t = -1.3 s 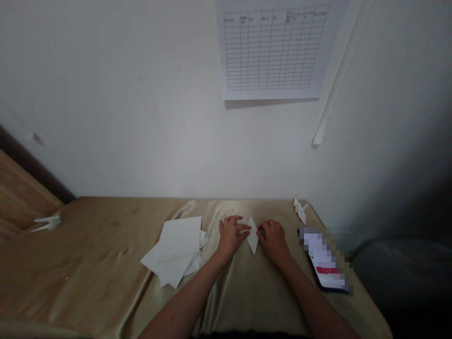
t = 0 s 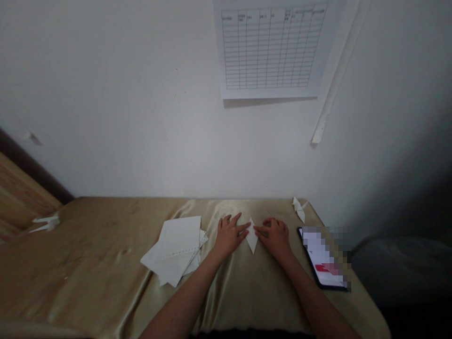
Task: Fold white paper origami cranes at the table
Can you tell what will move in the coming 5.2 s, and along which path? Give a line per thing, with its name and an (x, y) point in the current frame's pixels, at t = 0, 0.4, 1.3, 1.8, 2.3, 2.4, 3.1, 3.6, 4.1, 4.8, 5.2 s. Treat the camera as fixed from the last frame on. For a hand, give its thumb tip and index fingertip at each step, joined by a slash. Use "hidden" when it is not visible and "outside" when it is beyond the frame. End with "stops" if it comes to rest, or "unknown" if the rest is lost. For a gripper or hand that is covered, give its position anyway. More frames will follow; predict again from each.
left hand: (247, 233)/(251, 224) (247, 232)/(251, 222) (249, 232)/(250, 218) (247, 232)/(247, 230) (247, 232)/(249, 224) (247, 232)/(250, 223) (247, 234)/(250, 218) (247, 233)/(249, 226) (248, 240)/(247, 227) (252, 256)/(248, 227) (251, 263)/(249, 225)
right hand: (258, 232)/(255, 228) (257, 232)/(253, 224) (258, 233)/(252, 218) (258, 231)/(257, 229) (258, 231)/(257, 227) (258, 231)/(257, 226) (258, 232)/(253, 219) (259, 232)/(254, 224) (257, 239)/(254, 227) (254, 250)/(254, 226) unknown

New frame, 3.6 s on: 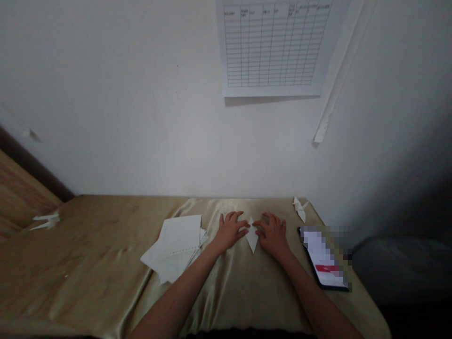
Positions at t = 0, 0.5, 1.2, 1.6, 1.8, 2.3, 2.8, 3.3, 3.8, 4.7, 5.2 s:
left hand: (247, 232)/(249, 225) (249, 239)/(248, 227) (252, 255)/(248, 226) (251, 262)/(249, 225) (251, 255)/(249, 225) (249, 245)/(248, 224) (247, 240)/(248, 228) (247, 247)/(250, 227) (248, 243)/(249, 236) (249, 240)/(249, 237) (249, 237)/(248, 236)
right hand: (259, 231)/(254, 223) (257, 239)/(254, 226) (254, 250)/(254, 225) unknown

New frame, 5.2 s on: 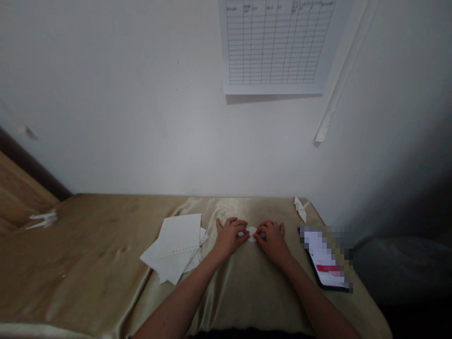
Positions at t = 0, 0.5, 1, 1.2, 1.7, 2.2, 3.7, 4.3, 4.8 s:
left hand: (249, 236)/(249, 236) (249, 236)/(249, 236) (249, 237)/(249, 236) (247, 237)/(249, 235) (242, 237)/(250, 230) (249, 237)/(249, 235) (250, 236)/(253, 226) stops
right hand: (256, 234)/(257, 236) (256, 234)/(258, 236) (255, 234)/(258, 235) (257, 235)/(258, 234) (265, 237)/(256, 230) (257, 235)/(255, 232) (265, 227)/(266, 232) (259, 236)/(259, 237) (264, 233)/(258, 227)

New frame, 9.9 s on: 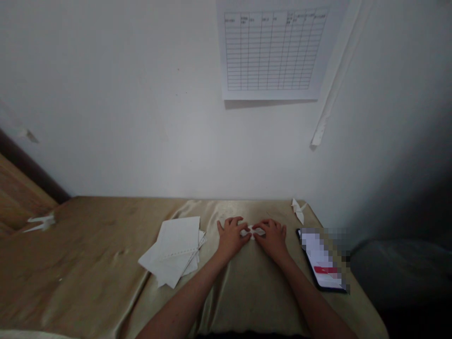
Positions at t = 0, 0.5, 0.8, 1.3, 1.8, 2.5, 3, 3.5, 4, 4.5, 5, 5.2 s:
diamond-shaped folded white paper: (251, 232) (252, 232) (254, 233) (253, 233) (253, 233) (251, 233) (252, 233) (251, 231) (252, 232) (252, 232) (252, 233) (254, 223)
left hand: (250, 236)/(249, 230) (249, 236)/(249, 232) (249, 235)/(249, 232) (246, 236)/(248, 233) (245, 237)/(248, 232) (245, 235)/(248, 231) (243, 238)/(249, 231) (250, 236)/(249, 231) (244, 236)/(248, 231) (247, 239)/(248, 228) (246, 235)/(249, 227) (245, 233)/(246, 219)
right hand: (256, 233)/(254, 228) (258, 234)/(254, 228) (258, 235)/(253, 227) (261, 236)/(252, 227) (262, 235)/(253, 228) (257, 235)/(253, 228) (265, 236)/(255, 228) (254, 235)/(255, 230) (261, 235)/(255, 228) (264, 233)/(257, 226) (258, 231)/(256, 230) (262, 227)/(259, 226)

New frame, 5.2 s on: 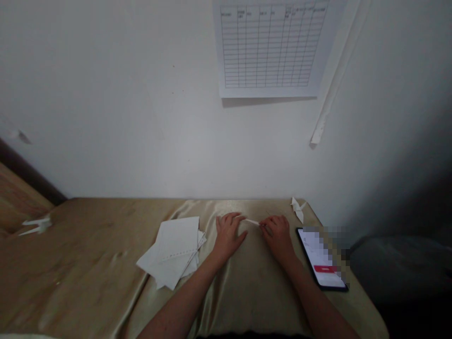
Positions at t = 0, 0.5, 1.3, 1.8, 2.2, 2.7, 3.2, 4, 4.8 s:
left hand: (245, 232)/(246, 219) (249, 240)/(254, 234) (251, 241)/(256, 233) (253, 236)/(255, 233) (252, 235)/(253, 230) (252, 235)/(253, 232) (252, 233)/(252, 232) (253, 235)/(253, 231) (249, 235)/(251, 232)
right hand: (261, 227)/(259, 226) (261, 234)/(258, 235) (261, 233)/(257, 236) (262, 231)/(259, 233) (260, 231)/(260, 234) (260, 231)/(260, 234) (259, 230)/(259, 233) stops

